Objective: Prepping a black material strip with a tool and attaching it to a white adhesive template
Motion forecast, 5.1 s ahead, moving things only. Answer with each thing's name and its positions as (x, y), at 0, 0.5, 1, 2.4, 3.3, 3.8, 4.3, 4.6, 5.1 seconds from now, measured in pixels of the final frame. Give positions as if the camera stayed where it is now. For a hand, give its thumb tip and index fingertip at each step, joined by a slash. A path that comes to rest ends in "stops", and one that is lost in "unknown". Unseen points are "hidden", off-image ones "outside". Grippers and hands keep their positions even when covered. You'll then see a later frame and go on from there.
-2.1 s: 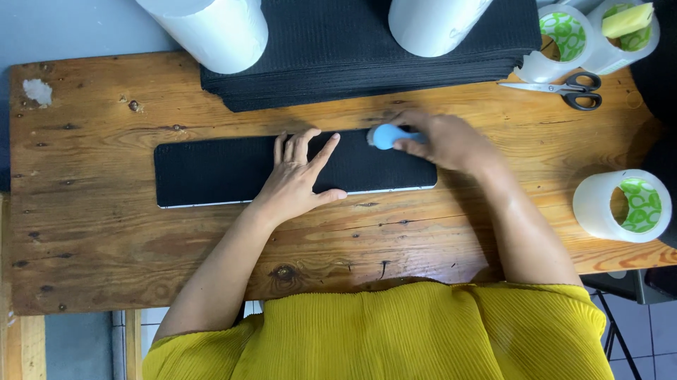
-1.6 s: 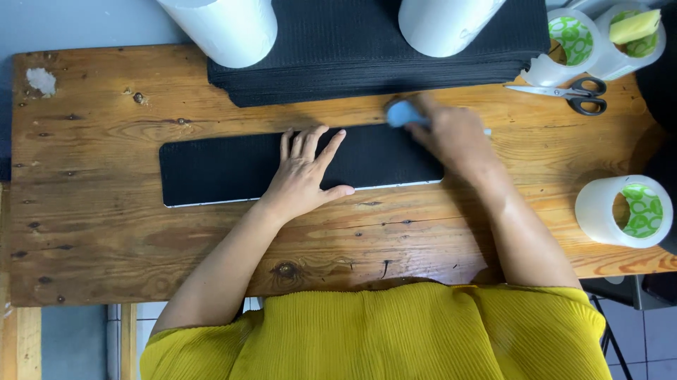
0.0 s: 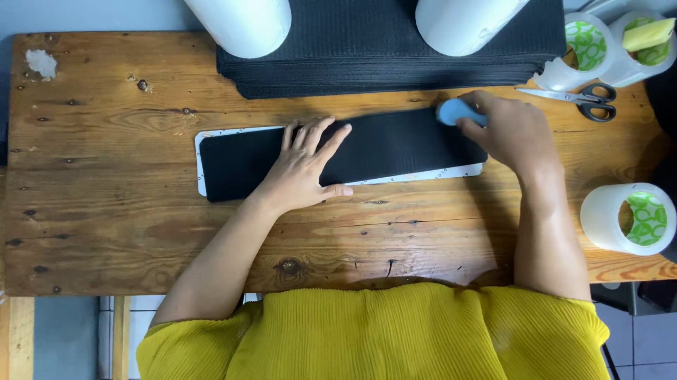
black textured strip: (344, 152) (348, 152) (401, 144) (371, 136) (364, 143) (362, 128) (371, 127) (369, 122) (369, 120)
white printed adhesive template: (365, 180) (366, 182) (396, 176) (366, 172) (358, 154) stops
light blue brush: (460, 113) (453, 113) (429, 131) (470, 116) (528, 138) stops
left hand: (353, 190)/(348, 127) (354, 185)/(356, 135) (342, 182)/(333, 120) (293, 167)/(285, 115) (249, 128)/(249, 122) (256, 129)/(257, 118) (235, 140)/(222, 95) (232, 129)/(221, 111) (232, 127)/(231, 110)
right hand: (465, 124)/(473, 108) (455, 126)/(459, 101) (437, 142)/(435, 117) (471, 124)/(465, 108) (558, 92)/(488, 91) (489, 140)/(470, 117) (514, 114)/(514, 113) (504, 123)/(504, 116) (507, 119)/(509, 107)

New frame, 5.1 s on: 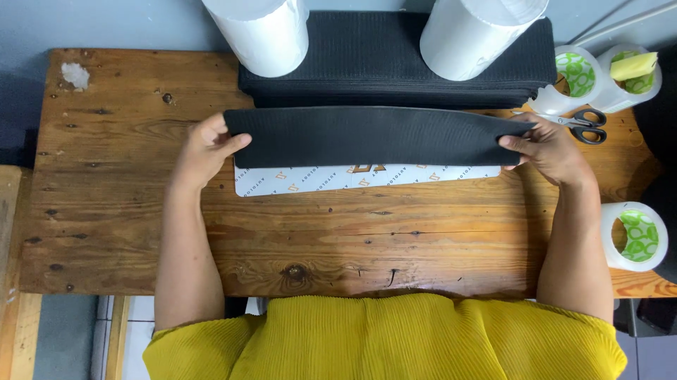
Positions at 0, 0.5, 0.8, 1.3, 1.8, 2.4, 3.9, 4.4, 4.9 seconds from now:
black textured strip: (376, 136) (368, 137) (370, 142) (381, 115) (371, 128) (371, 134) (376, 130) stops
left hand: (250, 138)/(249, 123) (233, 134)/(225, 120) (229, 136)/(228, 131) (236, 151)/(237, 110) (235, 129)/(229, 134) (232, 128)/(224, 131) (255, 150)/(262, 119) (238, 128)/(217, 111) (244, 134)/(237, 105)
right hand: (503, 141)/(505, 130) (503, 138)/(501, 128) (503, 139)/(500, 132) (539, 123)/(529, 124) (504, 130)/(510, 133) (506, 132)/(506, 130) (497, 155)/(477, 131) (496, 130)/(499, 120) (499, 137)/(504, 103)

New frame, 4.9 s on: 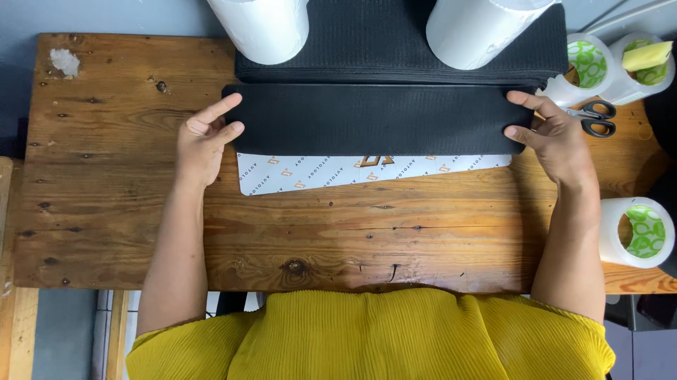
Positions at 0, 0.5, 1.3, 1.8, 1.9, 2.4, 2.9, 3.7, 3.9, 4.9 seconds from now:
black textured strip: (379, 120) (377, 117) (379, 134) (375, 124) (375, 125) (372, 133) (374, 144) (371, 148) (367, 137) (340, 150)
tall white plastic film roll: (262, 23) (262, 23) (262, 23) (262, 23) (259, 12) (230, 4) (146, 26) (165, 65) stops
tall white plastic film roll: (481, 26) (481, 26) (481, 26) (481, 26) (481, 26) (481, 26) (481, 26) (481, 26) (481, 26) (488, 4)
left hand: (242, 127)/(235, 97) (238, 123)/(234, 98) (233, 133)/(233, 117) (277, 67)/(158, 1) (291, 47)/outside (265, 15)/outside (197, 46)/(76, 33) (149, 69)/(37, 19) outside (513, 45)/outside
right hand: (507, 131)/(512, 95) (509, 126)/(511, 100) (514, 131)/(514, 120) (503, 130)/(503, 130) (501, 130)/(498, 123) (502, 128)/(498, 123) (500, 130)/(492, 123) (522, 122)/(522, 113) (533, 115)/(536, 111) (522, 115)/(527, 115)

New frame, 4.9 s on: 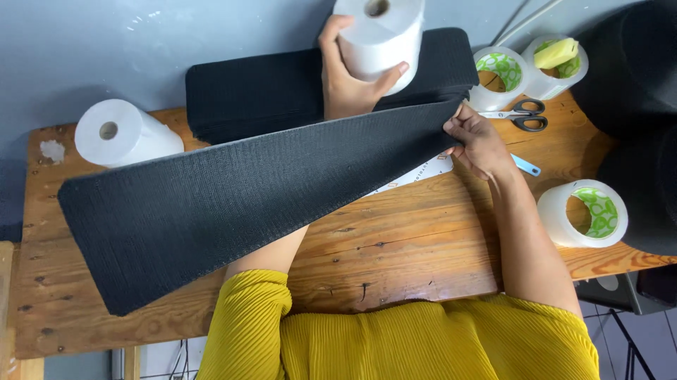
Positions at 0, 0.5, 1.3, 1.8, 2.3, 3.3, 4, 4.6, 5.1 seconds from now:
black textured strip: (291, 182) (280, 227) (371, 27) (299, 39) (302, 54) (315, 75) stops
tall white plastic film roll: (379, 40) (348, 47) (289, 226) stops
left hand: (402, 69)/(348, 23) (365, 83)/(299, 29) (279, 272)/(252, 212) (60, 82)/(96, 39) (154, 74)/(142, 54) (182, 92)/(178, 68) (192, 98)/(187, 77) (194, 101)/(188, 80) (191, 102)/(190, 83)
right hand: (443, 123)/(447, 122) (444, 121)/(448, 120) (490, 87)/(497, 82) (479, 40)/(478, 29) (474, 36)/(466, 25) (475, 59)/(460, 46) stops

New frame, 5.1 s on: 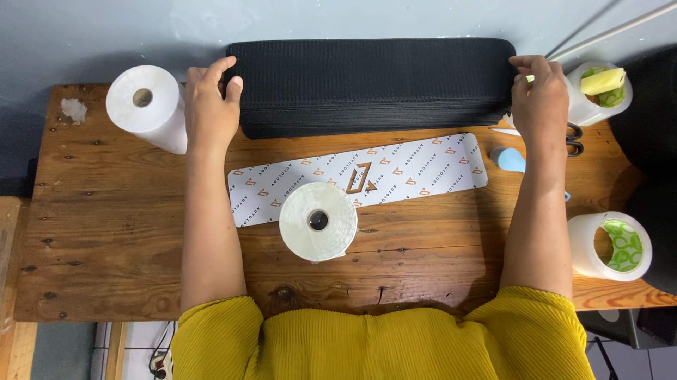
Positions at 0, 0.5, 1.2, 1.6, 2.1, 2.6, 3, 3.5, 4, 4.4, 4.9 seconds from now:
tall white plastic film roll: (151, 108) (151, 108) (153, 108) (152, 110) (154, 109) (156, 108) (134, 98) (210, 28) (261, 44) (260, 50) (260, 50)
tall white plastic film roll: (318, 221) (318, 221) (313, 221) (348, 186) (526, 29) (502, 40) stops
left hand: (234, 81)/(236, 61) (217, 73)/(207, 49) (191, 129)/(113, 105) (193, 124)/(113, 112) (192, 128)/(126, 112) (191, 129)/(127, 113) (181, 120)/(102, 109) (249, 65)/(156, 23) (291, 78)/(221, 21) (275, 96)/(192, 42) (256, 161)/(220, 116)
right hand: (525, 80)/(514, 62) (525, 67)/(518, 53) (331, 267)/(316, 212) (364, 227)/(370, 165) (490, 51)/(566, 5) (473, 51)/(535, 15) (477, 59)/(539, 17) (476, 60)/(542, 16) (477, 62)/(540, 19) (478, 63)/(540, 18) (505, 85)/(580, 25)

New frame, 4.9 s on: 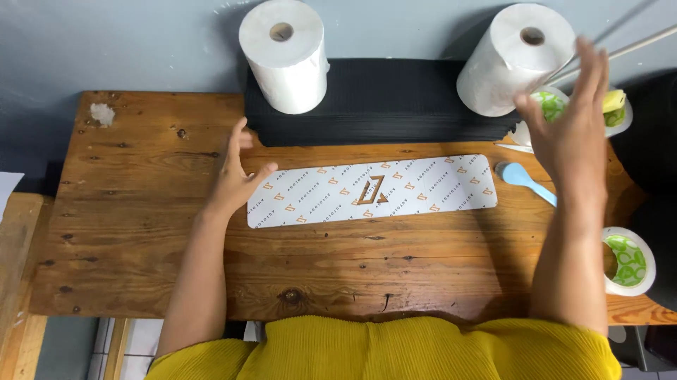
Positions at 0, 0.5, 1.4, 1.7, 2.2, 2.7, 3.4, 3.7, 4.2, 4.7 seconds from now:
clear tape roll with green core: (621, 261) (607, 262) (554, 246) (503, 191) (398, 72) stops
left hand: (273, 162)/(242, 119) (271, 195)/(268, 169) (268, 195)/(266, 177) (269, 194)/(272, 176) (270, 194)/(274, 175) (270, 188)/(274, 171) (277, 190)/(271, 156) (275, 191)/(269, 161) (271, 176)/(268, 153) (261, 163)/(259, 154)
right hand: (514, 96)/(585, 43) (555, 215)/(575, 205) (526, 249)/(557, 208) (482, 224)/(492, 156) (380, 101)/(373, 40) (370, 97)/(372, 57) (407, 182)/(407, 169) (408, 189)/(413, 160) (417, 178)/(422, 158) (425, 171)/(426, 161)

